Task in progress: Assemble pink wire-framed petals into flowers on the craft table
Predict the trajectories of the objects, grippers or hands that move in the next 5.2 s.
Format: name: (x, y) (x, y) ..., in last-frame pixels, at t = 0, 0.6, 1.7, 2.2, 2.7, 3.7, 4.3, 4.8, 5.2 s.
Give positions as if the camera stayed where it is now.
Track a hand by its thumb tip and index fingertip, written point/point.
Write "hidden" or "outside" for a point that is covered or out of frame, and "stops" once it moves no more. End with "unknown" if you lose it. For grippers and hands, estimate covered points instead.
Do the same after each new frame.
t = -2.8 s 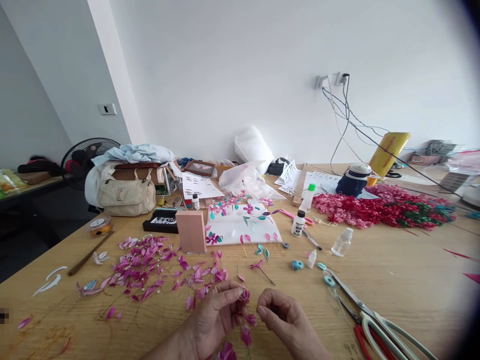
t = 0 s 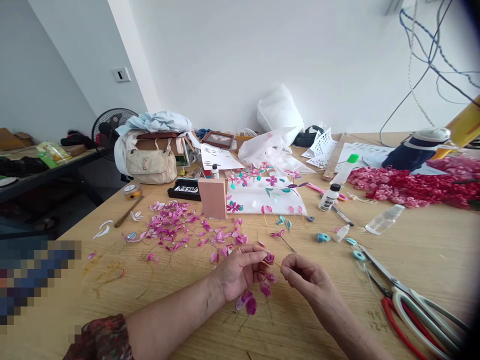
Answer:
right hand: (281, 267)/(287, 278) (281, 266)/(287, 278) (280, 266)/(288, 278) (281, 266)/(288, 278) (281, 266)/(287, 279) (281, 267)/(278, 273) stops

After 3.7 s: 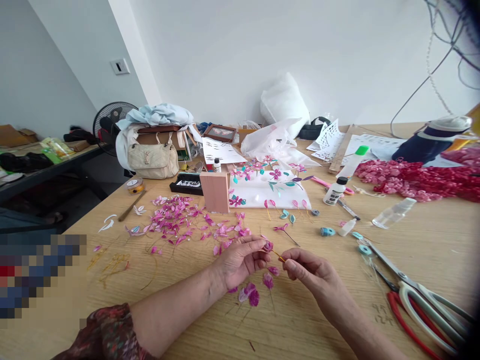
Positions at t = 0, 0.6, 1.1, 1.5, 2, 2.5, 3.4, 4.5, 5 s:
left hand: (264, 243)/(267, 246) (267, 246)/(270, 248) (269, 249)/(272, 251) (269, 249)/(270, 250) (269, 249)/(270, 251) (264, 250)/(271, 249) (269, 255)/(273, 252) (269, 257)/(273, 254) (270, 257)/(270, 254)

